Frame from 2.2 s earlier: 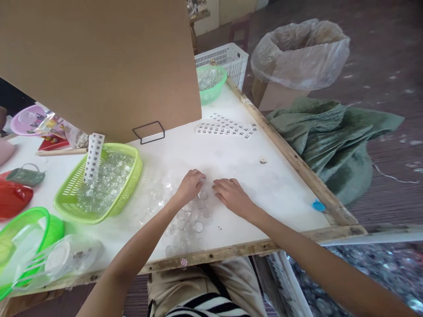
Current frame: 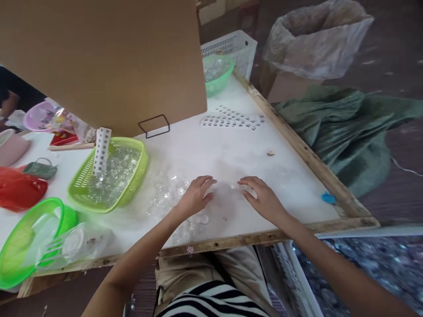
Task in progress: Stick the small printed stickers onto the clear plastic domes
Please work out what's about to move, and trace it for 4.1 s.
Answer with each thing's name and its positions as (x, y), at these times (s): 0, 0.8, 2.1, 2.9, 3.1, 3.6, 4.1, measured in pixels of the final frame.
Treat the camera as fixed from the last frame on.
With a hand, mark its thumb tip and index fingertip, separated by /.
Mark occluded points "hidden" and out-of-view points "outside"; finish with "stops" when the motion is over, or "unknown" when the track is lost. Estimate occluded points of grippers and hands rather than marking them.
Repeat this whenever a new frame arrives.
left hand: (212, 193)/(217, 183) (239, 193)/(246, 187) (265, 162)/(264, 144) (259, 152)/(249, 134) (258, 150)/(249, 131) (237, 194)/(227, 169) (201, 201)/(191, 175)
right hand: (244, 190)/(237, 185) (255, 194)/(251, 191) (265, 174)/(266, 157) (256, 176)/(263, 155) (258, 177)/(266, 156) (243, 170)/(247, 148) (236, 131)/(246, 115)

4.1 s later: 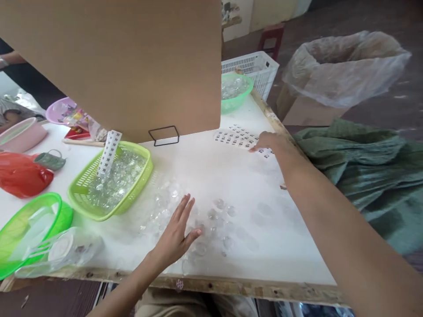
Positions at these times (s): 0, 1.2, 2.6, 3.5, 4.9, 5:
bunch of printed sticker strips: (242, 139) (157, 226) (79, 298) (108, 252) (109, 237) (109, 237)
left hand: (200, 231)/(194, 200) (151, 272)/(142, 233) outside/(76, 316) (110, 260)/(114, 238) (139, 241)/(141, 222) (154, 237)/(155, 217)
right hand: (248, 153)/(262, 138) (177, 209)/(173, 223) (127, 271)/(122, 273) (110, 295)/(105, 284) (152, 260)/(148, 248) (166, 246)/(162, 234)

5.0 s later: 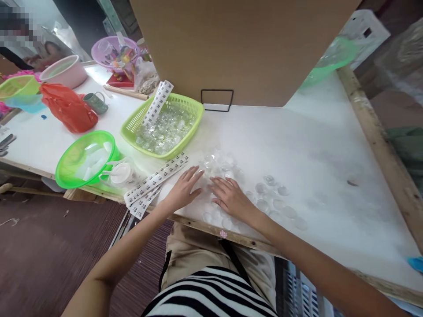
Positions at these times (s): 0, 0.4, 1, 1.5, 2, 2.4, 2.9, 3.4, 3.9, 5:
left hand: (202, 188)/(205, 171) (222, 177)/(229, 175) (244, 160)/(251, 160) (251, 144)/(258, 143) (273, 155)/(284, 152) (281, 155)/(280, 157) (278, 154)/(283, 145) (268, 145)/(275, 142) (275, 155)/(282, 156) (254, 153)/(268, 147)
right hand: (213, 199)/(208, 188) (256, 189)/(245, 186) (268, 170)/(261, 162) (291, 156)/(284, 150) (295, 155)/(289, 150) (286, 160)/(282, 156) (295, 159)/(289, 153) (295, 155)/(287, 154) (280, 172)/(278, 167) (282, 164)/(274, 160)

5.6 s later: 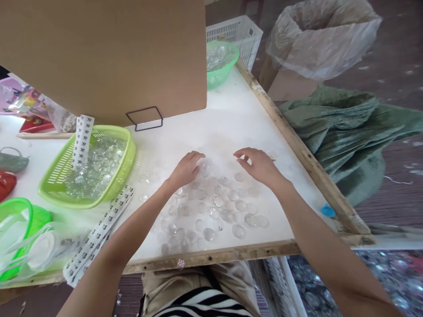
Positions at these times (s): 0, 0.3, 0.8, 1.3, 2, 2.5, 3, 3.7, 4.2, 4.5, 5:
small blue cap: (328, 211) (328, 211) (328, 211) (328, 211) (328, 211) (328, 211) (328, 211) (328, 211) (320, 197) (315, 188) (245, 123)
left hand: (198, 167)/(206, 160) (204, 167)/(209, 165) (195, 162)/(199, 156) (232, 179)/(239, 173) (230, 172)/(230, 177) (242, 184)/(246, 176) (243, 190)/(245, 171) (228, 190)/(233, 190) (228, 195)/(232, 197) (228, 197)/(230, 199) (222, 193)/(226, 195)
right hand: (239, 160)/(233, 158) (233, 167)/(229, 167) (241, 167)/(238, 163) (246, 171)/(239, 165) (261, 184)/(255, 182) (278, 190)/(268, 184) (261, 210)/(254, 195) (259, 191)/(252, 186) (331, 213)/(315, 206) (309, 188)/(298, 183) (251, 129)/(247, 127)

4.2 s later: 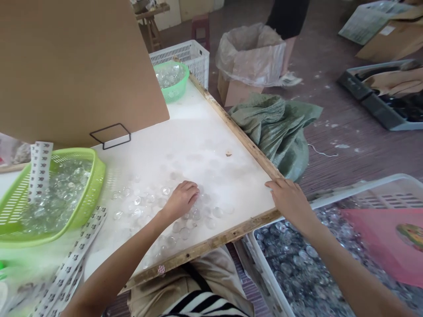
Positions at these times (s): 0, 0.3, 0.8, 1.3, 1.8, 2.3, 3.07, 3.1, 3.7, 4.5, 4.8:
small blue cap: (265, 179) (259, 173) (201, 129) stops
left hand: (197, 194)/(201, 195) (197, 196)/(200, 197) (192, 193)/(195, 195) (221, 189)/(229, 191) (208, 195)/(215, 191) (201, 197)/(205, 198) (204, 200)/(207, 192) (203, 200)/(206, 193) (212, 205)/(217, 199) (225, 201)/(228, 202) (221, 198)/(227, 195)
right hand: (275, 190)/(265, 187) (255, 173)/(248, 171) (207, 134)/(203, 132) (245, 196)/(239, 192) (235, 197)/(227, 191) (219, 203)/(213, 199) (236, 209)/(232, 201) (238, 208)/(234, 201) (239, 207)/(235, 199) (258, 200)/(252, 194) (256, 200)/(249, 194)

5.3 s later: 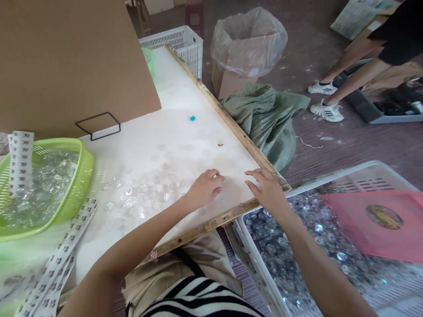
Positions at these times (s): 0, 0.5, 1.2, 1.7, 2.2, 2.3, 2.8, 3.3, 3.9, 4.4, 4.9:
left hand: (221, 188)/(225, 182) (214, 199)/(217, 192) (219, 194)/(222, 195) (188, 194)/(193, 183) (187, 195)/(191, 188) (189, 196)/(194, 189) (198, 191)/(202, 184) (204, 215)/(203, 215) (197, 204)/(201, 198) (198, 217)/(202, 212) (213, 211)/(205, 183)
right hand: (248, 181)/(243, 174) (238, 187)/(232, 183) (228, 192)/(223, 189) (211, 191)/(207, 188) (201, 197)/(198, 195) (207, 197)/(205, 193) (213, 200)/(212, 201) (210, 205)/(205, 203) (223, 194)/(217, 190) (219, 197)/(214, 193) (247, 181)/(243, 178)

